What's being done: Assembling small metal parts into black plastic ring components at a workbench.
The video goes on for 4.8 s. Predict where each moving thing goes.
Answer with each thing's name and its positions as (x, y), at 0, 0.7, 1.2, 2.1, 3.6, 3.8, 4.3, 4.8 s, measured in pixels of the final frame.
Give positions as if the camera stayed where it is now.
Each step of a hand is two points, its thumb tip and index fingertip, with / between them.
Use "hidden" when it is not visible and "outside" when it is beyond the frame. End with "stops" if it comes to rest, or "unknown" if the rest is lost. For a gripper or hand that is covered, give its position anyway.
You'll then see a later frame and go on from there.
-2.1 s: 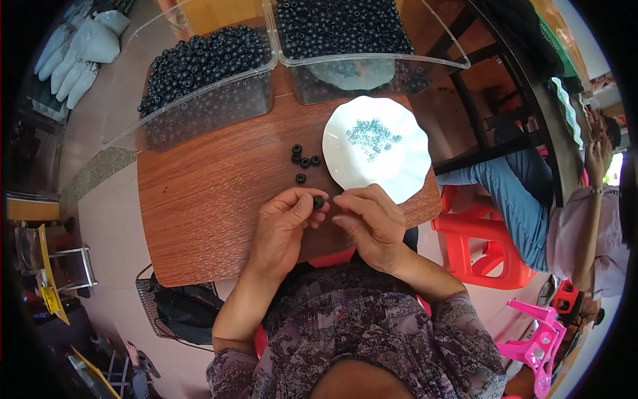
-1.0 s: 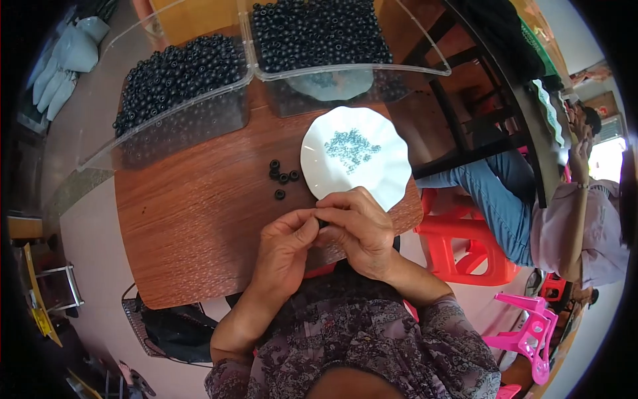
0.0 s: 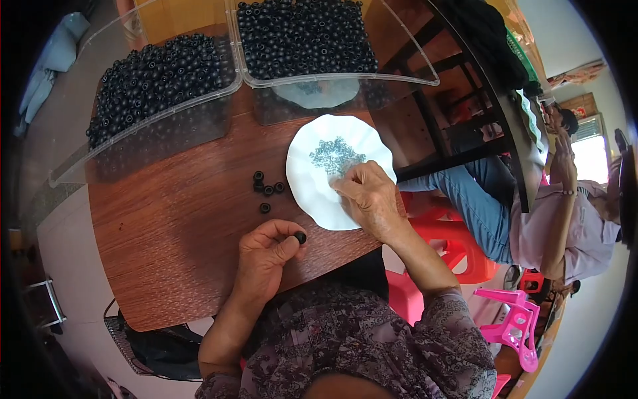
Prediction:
black plastic ring bead: (300, 237) (300, 234) (301, 240) (300, 245) (299, 264) (298, 256) (308, 234) (322, 246)
small black plastic insert: hidden hidden hidden hidden hidden (358, 42) (332, 210) (332, 241)
left hand: (295, 237)/(301, 231) (295, 238)/(298, 225) (299, 244)/(300, 229) (295, 243)/(301, 237) (295, 265)/(303, 261) (292, 256)/(301, 251) (303, 236)/(310, 229) (315, 248)/(321, 239)
right hand: (348, 190)/(337, 181) (312, 242)/(313, 234) (309, 248)/(311, 237) (372, 153)/(371, 131) (338, 53)/(336, 52) (371, 49)/(361, 48) (344, 211)/(334, 203) (341, 246)/(334, 237)

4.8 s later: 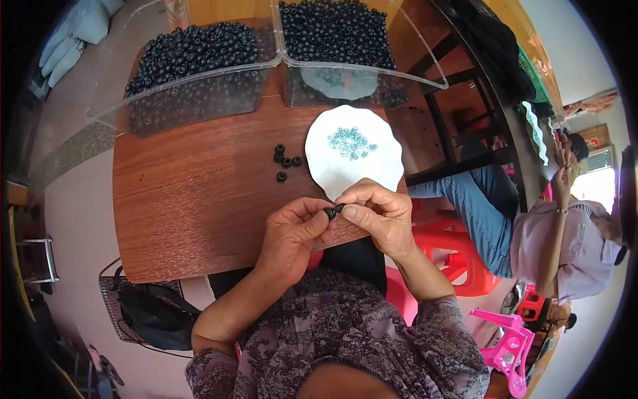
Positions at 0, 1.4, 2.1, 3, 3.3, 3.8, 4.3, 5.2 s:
black plastic ring bead: (330, 212) (325, 218) hidden hidden (216, 122) hidden hidden hidden
black plastic ring bead: (281, 177) (281, 177) (281, 177) (281, 177) (281, 177) (281, 177) (287, 186) (333, 203)
left hand: (323, 212)/(330, 207) (315, 215)/(319, 218) (312, 216)/(314, 219) (312, 209)/(315, 209) (219, 127)/(212, 113) (257, 152)/(256, 136) (288, 191)/(285, 181) (323, 200)/(334, 198)
right hand: (347, 213)/(342, 203) (329, 222)/(332, 206) (318, 219)/(324, 204) (326, 220)/(325, 199) (341, 213)/(346, 191) (348, 213)/(349, 204) (346, 214)/(348, 203) (337, 216)/(342, 201)

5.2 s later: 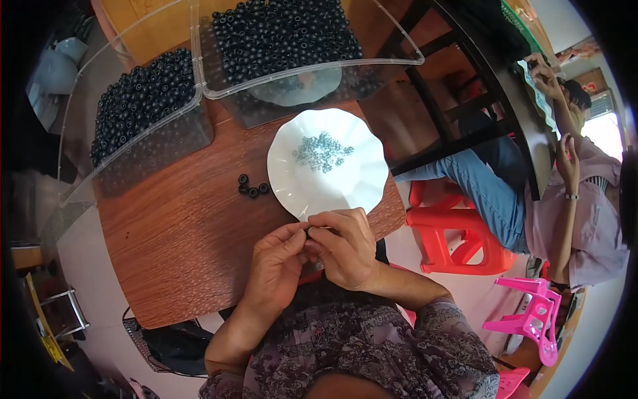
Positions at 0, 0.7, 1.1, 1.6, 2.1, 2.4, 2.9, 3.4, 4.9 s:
black plastic ring bead: (307, 232) (286, 222) (288, 222) (289, 221) (290, 223) (291, 224) (281, 224) (283, 242) (282, 263)
small metal spring: hidden hidden hidden (306, 211) (296, 224) hidden hidden hidden hidden
left hand: (297, 230)/(310, 223) (282, 222)/(288, 216) (283, 223)/(289, 216) (286, 224)/(290, 214) (288, 228)/(290, 215) (289, 229)/(291, 214) (278, 225)/(287, 216) (279, 241)/(283, 238) (281, 267)/(291, 259)
right hand: (317, 243)/(316, 230) (328, 172)/(324, 170) (330, 181)/(321, 177) (318, 211)/(315, 204) (309, 227)/(302, 220) (304, 230)/(302, 220) (298, 241)/(286, 222) (360, 50)/(356, 38) (324, 64)/(317, 65)

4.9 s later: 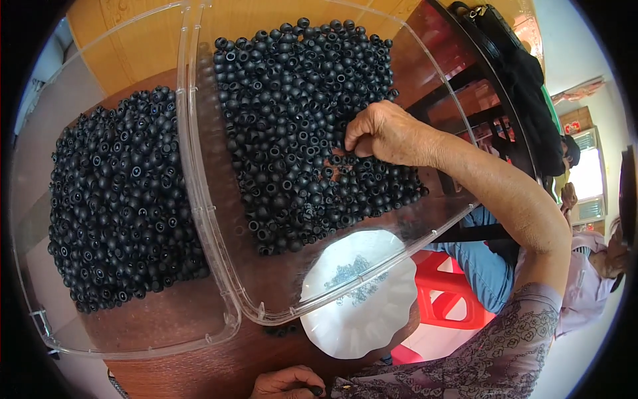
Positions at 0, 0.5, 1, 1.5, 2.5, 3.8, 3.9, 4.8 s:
black plastic ring bead: (316, 390) (318, 391) (316, 384) (310, 372) (343, 389) (338, 383) (337, 382) (333, 381)
small black plastic insert: hidden hidden hidden (426, 303) (354, 395) (345, 387) (344, 386) hidden
left hand: (316, 394)/(322, 384) (315, 392)/(321, 382) (316, 385)/(320, 375) (308, 377)/(309, 366) (336, 394)/(343, 382) (330, 384)/(336, 371) (328, 380)/(333, 370) (325, 384)/(327, 378)
right hand: (360, 150)/(351, 148) (345, 176)/(347, 165) (366, 155)/(351, 156) (428, 309)/(426, 292) (357, 396)/(357, 394) (349, 386)/(348, 384) (347, 387)/(346, 386) (338, 373)/(344, 380)

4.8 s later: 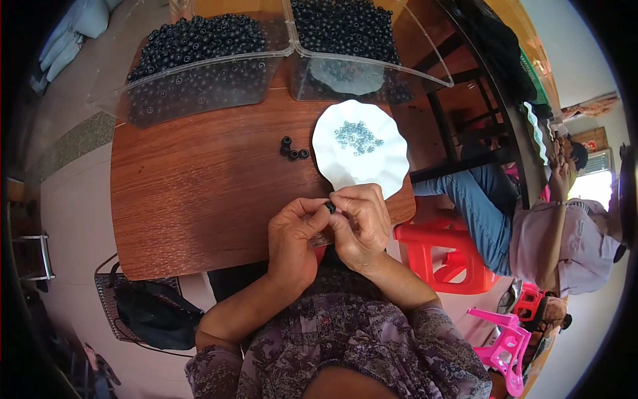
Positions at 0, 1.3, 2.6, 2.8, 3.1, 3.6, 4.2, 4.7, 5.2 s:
black plastic ring bead: (330, 207) (275, 174) hidden hidden hidden hidden hidden hidden hidden
black plastic ring bead: (303, 154) (303, 154) (320, 178) (322, 182) (319, 188) (319, 194) (319, 202) (313, 202) (318, 207)
left hand: (322, 206)/(325, 205) (275, 177)/(272, 170) (311, 173)/(315, 163) (312, 176)/(316, 167) (310, 187)/(303, 170) (309, 195)/(314, 182) (312, 198)/(321, 189) (313, 200)/(317, 195) (315, 204)/(319, 198)
right hand: (335, 210)/(341, 198) (337, 199)/(342, 176) (321, 187)/(320, 169) (323, 191)/(322, 171) (318, 195)/(316, 175) (320, 194)/(316, 181) (322, 208)/(322, 192) (364, 165)/(364, 155) (343, 150)/(352, 147)

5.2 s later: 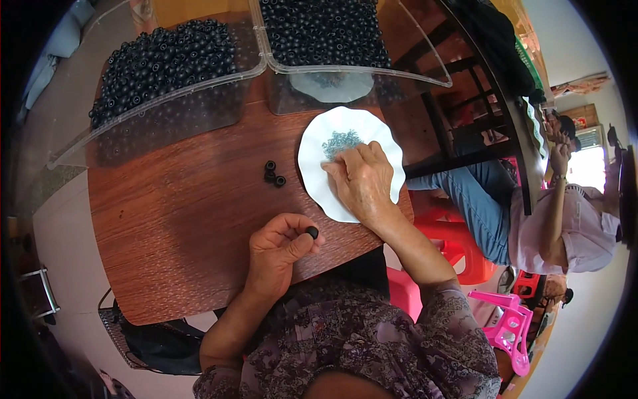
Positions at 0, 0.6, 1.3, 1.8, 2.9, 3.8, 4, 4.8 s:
black plastic ring bead: (312, 232) (308, 227) (307, 226) (295, 222) (305, 238) (304, 255) (305, 257) (300, 238)
small metal spring: hidden (337, 191) (314, 228) hidden hidden hidden hidden hidden
left hand: (309, 235)/(312, 226) (304, 231)/(307, 219) (302, 230)/(307, 216) (289, 225)/(297, 213) (301, 243)/(300, 231) (304, 262)/(310, 247) (303, 261)/(309, 247) (296, 241)/(297, 232)
right hand: (333, 166)/(343, 162) (342, 195)/(347, 189) (318, 231)/(322, 223) (307, 238)/(305, 222) (382, 33)/(377, 27) (346, 88)/(344, 84) (344, 89)/(347, 84) (398, 66)/(408, 62)

